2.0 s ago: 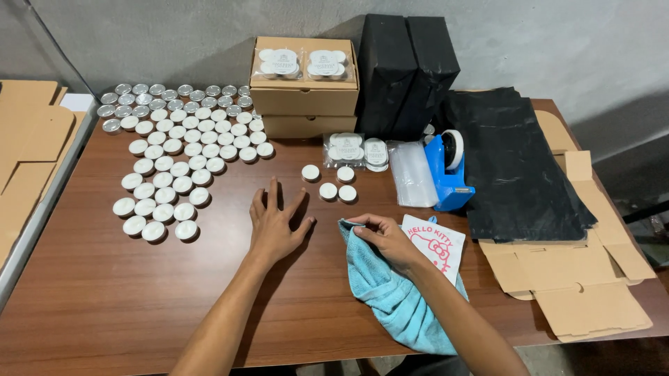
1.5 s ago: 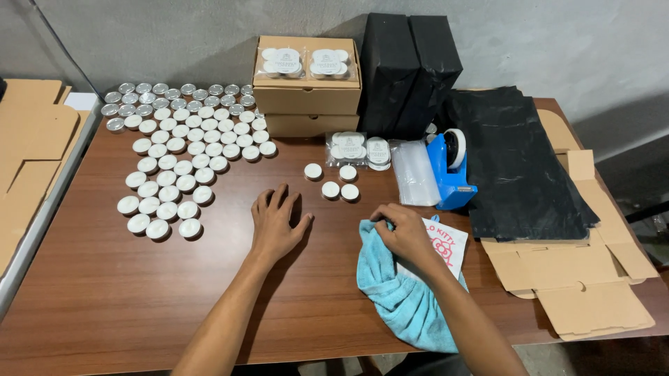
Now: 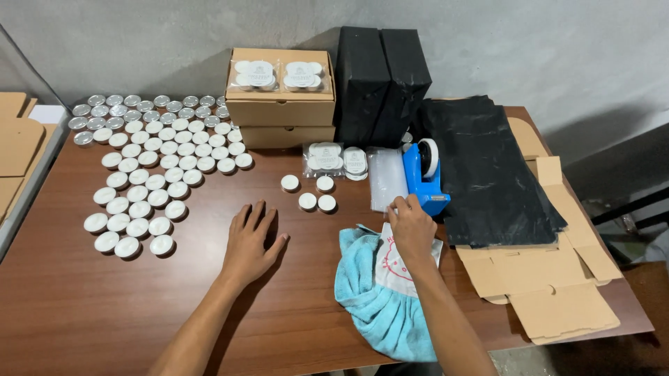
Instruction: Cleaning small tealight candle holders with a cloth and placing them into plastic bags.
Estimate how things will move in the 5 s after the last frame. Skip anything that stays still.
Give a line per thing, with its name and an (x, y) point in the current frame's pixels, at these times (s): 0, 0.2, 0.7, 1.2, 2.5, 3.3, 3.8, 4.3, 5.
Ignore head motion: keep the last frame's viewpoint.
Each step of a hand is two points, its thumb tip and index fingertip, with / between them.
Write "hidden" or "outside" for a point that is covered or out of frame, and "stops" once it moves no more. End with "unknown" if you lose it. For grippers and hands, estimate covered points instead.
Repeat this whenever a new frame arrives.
clear plastic bag: hidden hidden hidden hidden (361, 212) (314, 236) (314, 227) (314, 226) (289, 211)
left hand: (287, 234)/(274, 211) (285, 236)/(273, 213) (283, 236)/(272, 212) (284, 236)/(272, 212) (284, 238)/(275, 211) (290, 234)/(299, 226) (293, 238)/(301, 225) (294, 234)/(293, 226) (263, 218)/(262, 211)
right hand: (391, 210)/(394, 208) (387, 213)/(395, 212) (396, 214)/(400, 213) (400, 213)/(398, 205) (392, 206)/(390, 195) (339, 236)/(342, 209) (344, 225)/(349, 209) (344, 220)/(352, 217) (327, 217)/(340, 195)

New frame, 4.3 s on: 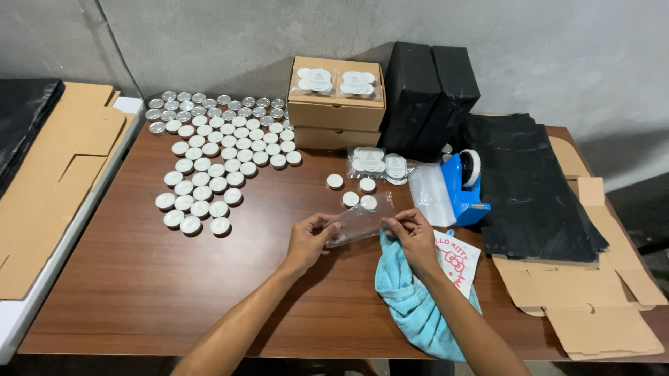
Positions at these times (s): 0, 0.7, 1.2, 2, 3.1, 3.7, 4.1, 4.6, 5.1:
white tealight candle: (350, 198) (350, 198) (350, 198) (350, 198) (350, 198) (375, 201) (392, 203) (364, 219) (347, 225)
white tealight candle: (368, 202) (368, 202) (385, 198) (373, 225) (333, 221) (328, 218) (329, 220) (336, 237) (334, 240)
clear plastic bag: (360, 221) (337, 205) (340, 211) (343, 219) (354, 206) (348, 202) (350, 205) (353, 223) (350, 227)
left hand: (342, 226)/(340, 219) (314, 209)/(311, 204) (321, 216)/(320, 210) (322, 224)/(322, 218) (326, 216)/(330, 213) (322, 212)/(328, 209) (324, 214)/(331, 211) (335, 229)/(340, 218) (336, 239)/(340, 224)
right hand: (389, 218)/(395, 217) (371, 215)/(384, 195) (381, 209)/(386, 192) (377, 236)/(372, 214) (360, 223)/(361, 210) (371, 218)/(384, 194) (389, 215)/(389, 192) (367, 231)/(362, 204) (370, 239)/(359, 234)

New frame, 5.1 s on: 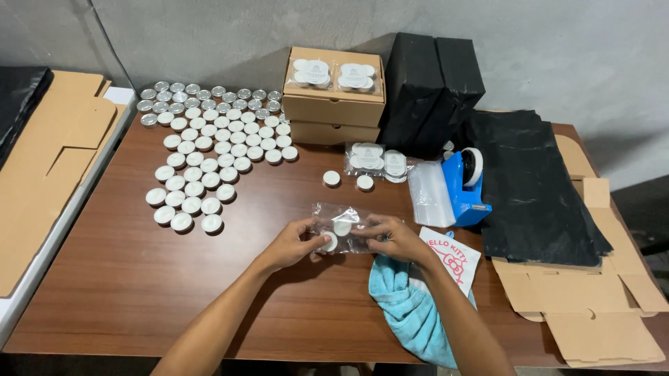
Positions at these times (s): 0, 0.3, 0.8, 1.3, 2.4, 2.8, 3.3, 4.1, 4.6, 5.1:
white tealight candle: (331, 179) (331, 179) (331, 179) (331, 179) (393, 204) (399, 207) (397, 210) (370, 241) (351, 239) (333, 221)
white tealight candle: (342, 226) (329, 227) (309, 214) (290, 199) (325, 207) (327, 214) (324, 213) (339, 225) (329, 222) (309, 208)
white tealight candle: (327, 241) (329, 247) (318, 231) (302, 216) (329, 225) (330, 235) (329, 233) (339, 245) (333, 242) (316, 227)
clear plastic bag: (344, 229) (345, 235) (336, 210) (314, 191) (351, 211) (352, 220) (348, 216) (359, 232) (352, 224) (334, 207)
left hand: (330, 240)/(334, 225) (333, 242)/(335, 232) (321, 223)/(318, 219) (304, 206)/(301, 199) (330, 210)/(336, 209) (336, 229)/(337, 218) (335, 228)/(334, 216) (341, 244)/(344, 223) (339, 245)/(339, 224) (329, 224)/(322, 208)
right hand: (365, 241)/(353, 235) (369, 243)/(349, 232) (387, 208)/(381, 200) (347, 214)/(349, 200) (391, 209)/(394, 191) (395, 218)/(403, 192) (391, 218)/(394, 194) (377, 247)/(365, 224) (382, 230)/(380, 230) (366, 206)/(367, 187)

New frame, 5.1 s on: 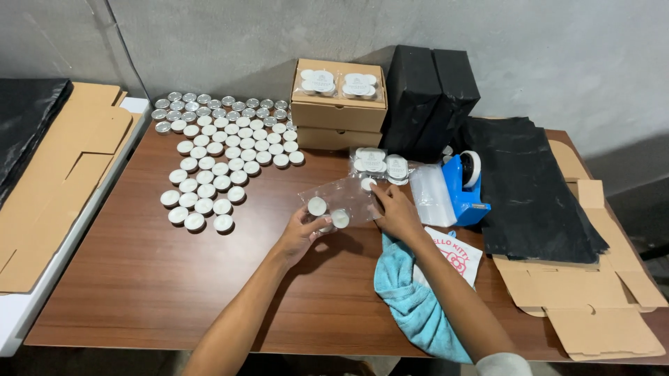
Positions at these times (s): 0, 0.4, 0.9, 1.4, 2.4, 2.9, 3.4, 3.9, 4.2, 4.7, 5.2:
white tealight candle: (340, 218) (343, 217) (346, 221) (362, 232) (364, 217) stops
white tealight candle: (317, 206) (320, 205) (323, 208) (337, 217) (333, 224) (347, 241) (344, 235) stops
white tealight candle: (324, 225) (326, 224) (328, 226) (339, 237) (348, 233) (365, 239) stops
white tealight candle: (368, 184) (377, 205) (385, 204) (364, 217) (347, 211) (348, 225) stops
clear plastic bag: (341, 205) (344, 205) (345, 208) (357, 223) (350, 212) (354, 222) stops
left hand: (336, 221)/(329, 206) (340, 223)/(332, 207) (342, 226)/(335, 210) (355, 240)/(350, 224) (336, 210)/(341, 211) (342, 216)/(343, 212) (339, 215)/(342, 205) (335, 218)/(339, 205) (337, 212)/(350, 207) stops
right hand: (371, 206)/(372, 188) (374, 215)/(382, 209) (381, 216)/(381, 192) (368, 228)/(363, 207) (367, 213)/(368, 211) (367, 208)/(365, 207) (369, 207)/(367, 205) (371, 207)/(368, 205) (376, 204)/(370, 204) (401, 184)/(403, 171) (408, 168)/(406, 165)

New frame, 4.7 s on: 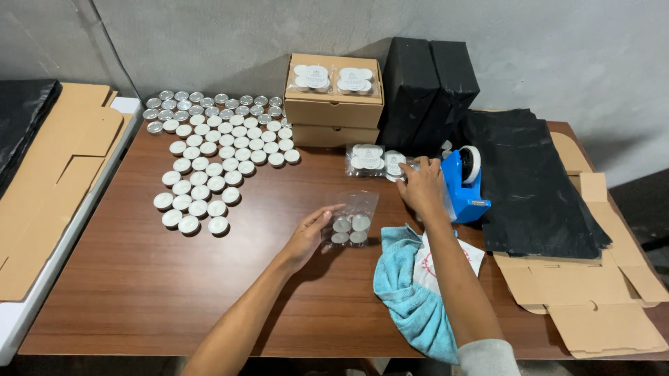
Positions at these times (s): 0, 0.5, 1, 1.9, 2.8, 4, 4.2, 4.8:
white tealight candle: (359, 237) (359, 238) (360, 239) (360, 239) (360, 253) hidden hidden hidden
clear plastic bag: (351, 220) (351, 221) (352, 221) (351, 226) (350, 238) (347, 225) (345, 221) (354, 225)
round white label card: (394, 161) (397, 162) (396, 148) (355, 208) (347, 239) (348, 229) (346, 229) (354, 233)
left hand: (330, 212)/(343, 204) (333, 211)/(347, 207) (333, 216)/(347, 210) (334, 216)/(347, 208) (342, 220)/(352, 216) (331, 209)/(344, 203) (326, 209)/(339, 203) (341, 220)/(342, 209)
right hand: (400, 181)/(401, 168) (406, 165)/(405, 162) (394, 162)/(404, 140) (359, 197)/(363, 196) (353, 228)/(363, 224) (359, 184)/(371, 182) (363, 207)/(362, 190) (367, 215)/(361, 219)

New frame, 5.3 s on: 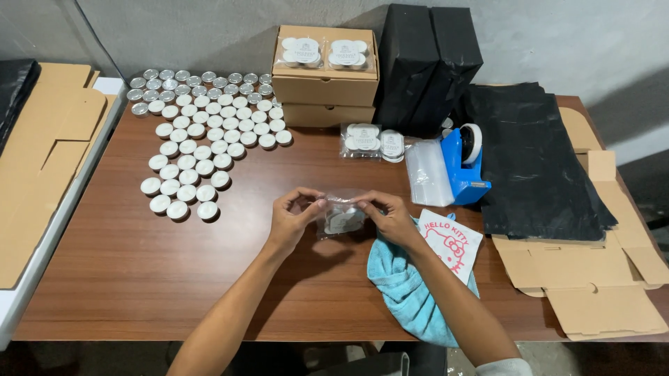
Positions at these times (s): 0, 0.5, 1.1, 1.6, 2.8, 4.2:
left hand: (328, 203)/(326, 195) (322, 198)/(323, 200) (330, 207)/(332, 207) (328, 205)/(326, 201) (329, 208)/(316, 202) (330, 220)/(329, 208)
right hand: (357, 202)/(350, 202) (357, 204)/(349, 204) (361, 199)/(353, 192) (364, 199)/(361, 192) (355, 216)/(357, 204) (479, 173)/(473, 178)

